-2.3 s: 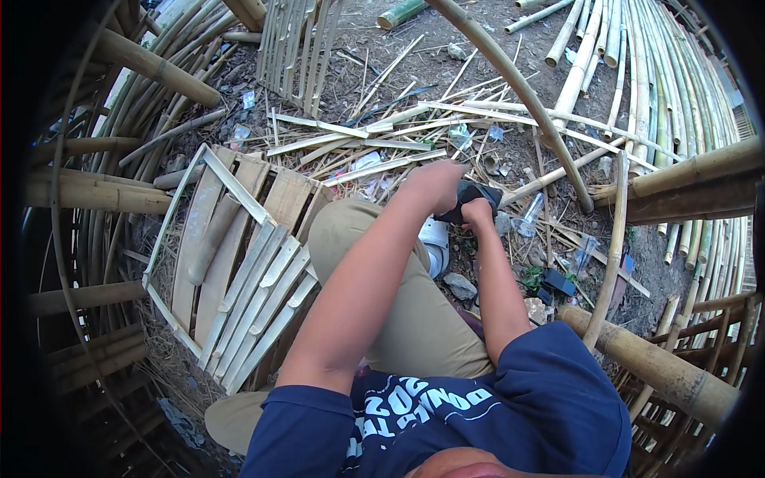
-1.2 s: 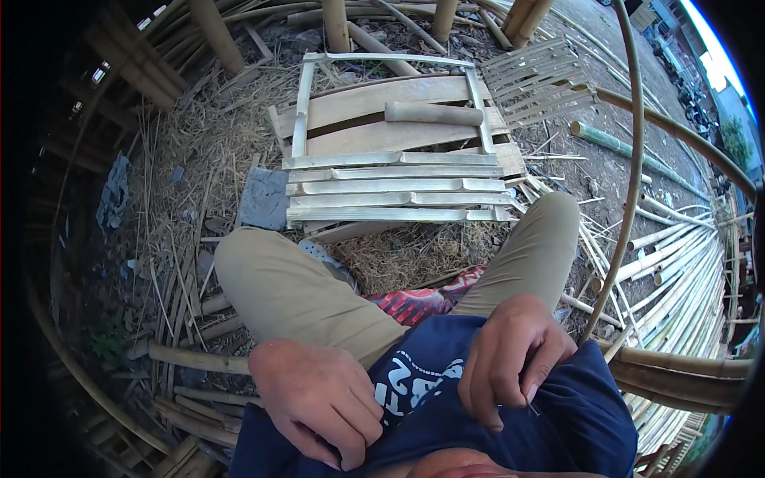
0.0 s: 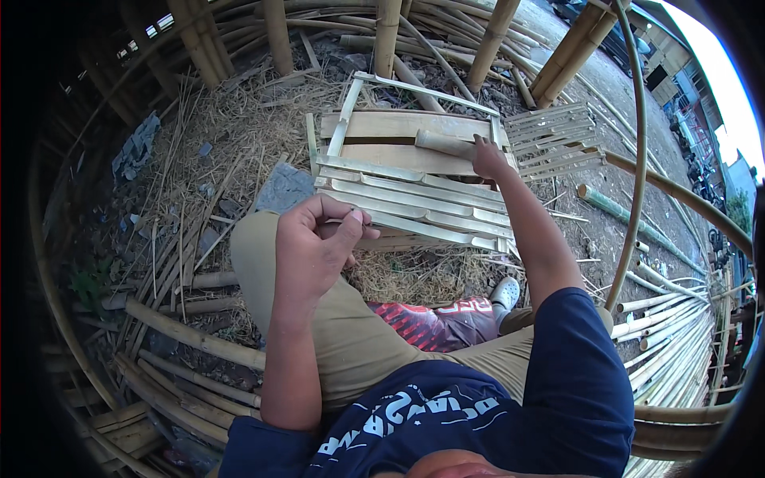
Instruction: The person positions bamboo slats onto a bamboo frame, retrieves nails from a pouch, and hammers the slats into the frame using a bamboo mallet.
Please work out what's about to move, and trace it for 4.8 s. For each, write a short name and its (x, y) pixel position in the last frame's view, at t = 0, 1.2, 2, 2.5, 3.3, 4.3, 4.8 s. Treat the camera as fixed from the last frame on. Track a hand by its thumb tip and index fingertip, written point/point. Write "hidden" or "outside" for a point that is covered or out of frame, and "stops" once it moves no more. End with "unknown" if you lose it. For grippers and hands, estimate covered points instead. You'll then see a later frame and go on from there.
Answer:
thick bamboo tube mallet: (457, 147) (578, 190) (568, 202) (521, 211) (516, 208) (516, 203) (518, 201)
left hand: (354, 212)/(357, 219) (484, 187)/(482, 184) (486, 198)/(485, 194) stops
right hand: (471, 158)/(474, 140) (583, 200)/(571, 194) (568, 232)/(574, 220) (533, 240)/(540, 225) (528, 235)/(533, 224) (532, 236)/(538, 219) (534, 235)/(540, 218)

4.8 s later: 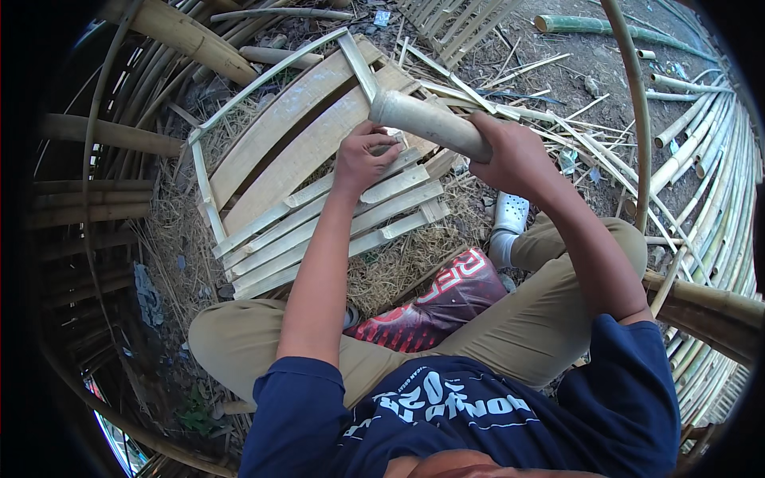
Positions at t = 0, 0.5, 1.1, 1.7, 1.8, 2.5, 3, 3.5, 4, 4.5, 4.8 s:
thick bamboo tube mallet: (435, 125) (440, 112) (448, 111) (452, 124) (450, 127) (438, 127) (423, 113) (403, 117) (385, 136) (418, 127) (432, 139)
left hand: (401, 148)/(396, 139) (400, 148)/(399, 140) (399, 148)/(397, 139) (378, 156)/(374, 150) (379, 153)/(376, 148) (379, 153)/(375, 155) stops
right hand: (482, 164)/(480, 131) (483, 164)/(482, 130) (486, 156)/(487, 125) (490, 162)/(488, 130) (489, 165)/(486, 133) (479, 166)/(476, 135) (441, 163)/(437, 134) (417, 161)/(411, 136) (420, 173)/(410, 145) (457, 155)/(451, 126) (468, 161)/(461, 126)

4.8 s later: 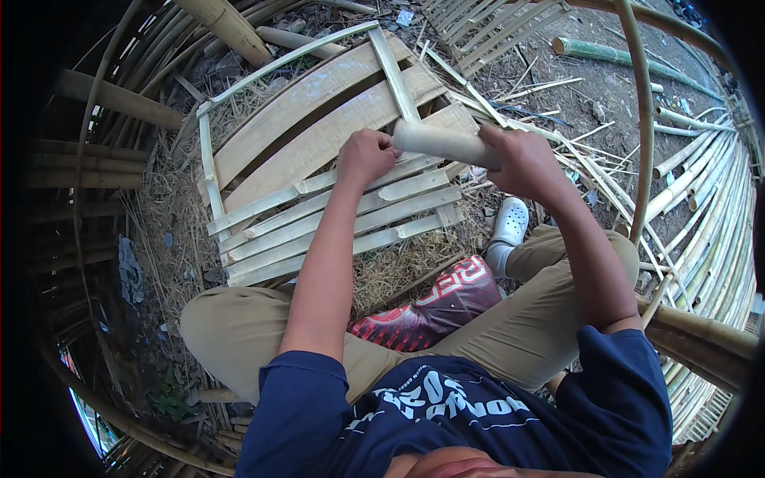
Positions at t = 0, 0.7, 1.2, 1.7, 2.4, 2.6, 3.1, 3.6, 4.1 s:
thick bamboo tube mallet: (452, 145) (457, 134) (460, 146) (451, 149) (433, 105) (430, 108) (431, 115) (437, 115) (437, 121)
flat pale bamboo slat: (314, 184) (314, 184) (314, 184) (314, 184) (309, 169) (305, 172) stops
left hand: (398, 152)/(391, 154) (398, 152)/(391, 153) (398, 151)/(392, 151) (395, 149)/(390, 150) (380, 120)/(374, 123) (379, 121)/(374, 123) (382, 123)/(376, 124) stops
right hand: (485, 171)/(481, 136) (496, 162)/(492, 131) (499, 170)/(491, 139) (448, 187)/(451, 169) (429, 142)/(434, 121) (429, 146)/(435, 127) (431, 154)/(435, 134) (437, 150)/(441, 133) (477, 153)/(473, 128)

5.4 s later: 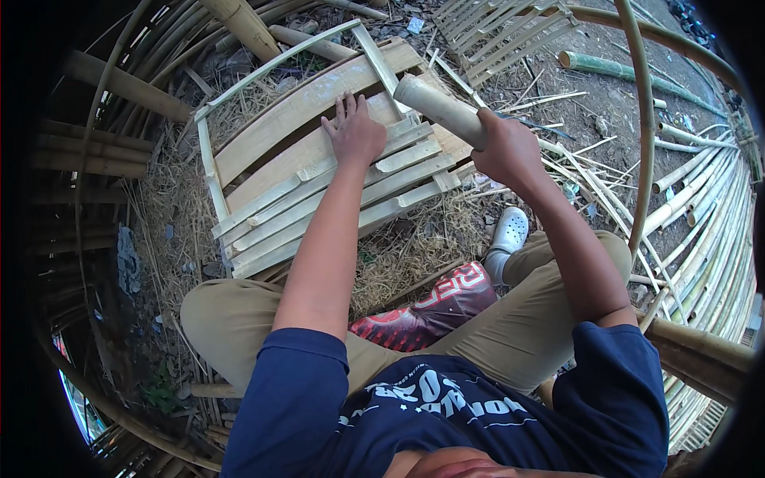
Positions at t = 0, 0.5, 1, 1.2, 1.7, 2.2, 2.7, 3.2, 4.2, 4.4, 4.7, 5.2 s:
thick bamboo tube mallet: (445, 112) (445, 105) (444, 128) (448, 117) (406, 306) (475, 204) hidden (484, 82) (452, 124) (451, 130) (463, 86) (445, 126)
left hand: (371, 125)/(358, 96) (369, 126)/(356, 97) (371, 124)/(357, 96) (372, 123)/(360, 97) (373, 124)/(361, 98) (373, 122)/(361, 97) (380, 125)/(363, 98) (375, 127)/(362, 101) (354, 119)/(344, 94) stops
right hand: (484, 151)/(483, 131) (479, 152)/(482, 135) (472, 164)/(480, 143) (463, 165)/(472, 153) (466, 335)/(434, 351) (512, 294)/(464, 283) unknown

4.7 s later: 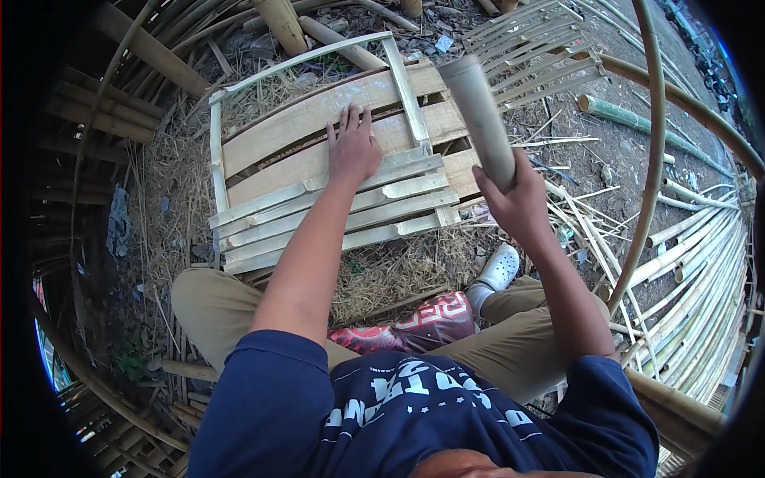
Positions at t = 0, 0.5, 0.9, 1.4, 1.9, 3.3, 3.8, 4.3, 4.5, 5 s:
thick bamboo tube mallet: (484, 125) (457, 161) (464, 167) (468, 149) (464, 140) (484, 134) (458, 167) (463, 161) (453, 176) (455, 178)
right hand: (481, 181)/(499, 170) (477, 200)/(493, 190) (483, 187)/(500, 180) (480, 197)/(500, 187) (475, 192)/(496, 178) (479, 195)/(502, 183) (476, 209)/(495, 196) (479, 203)/(499, 191) (475, 212)/(495, 198) (480, 212)/(495, 198)

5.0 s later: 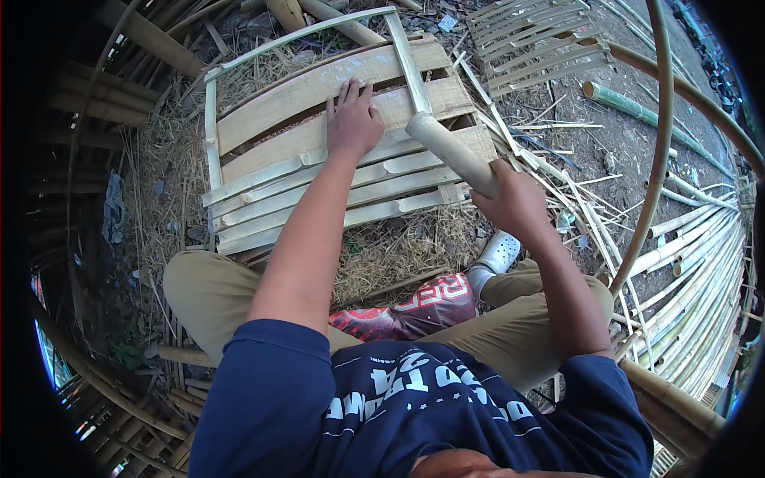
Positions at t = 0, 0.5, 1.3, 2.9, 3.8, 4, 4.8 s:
thick bamboo tube mallet: (455, 155) (457, 150) (459, 147) (469, 121) (495, 107) (456, 142) (453, 158)
right hand: (480, 191)/(497, 177) (479, 181)/(498, 166) (479, 181)/(498, 158) (476, 167)/(496, 154) (481, 165)/(501, 159) (478, 190)/(498, 176) (475, 199)/(495, 184)

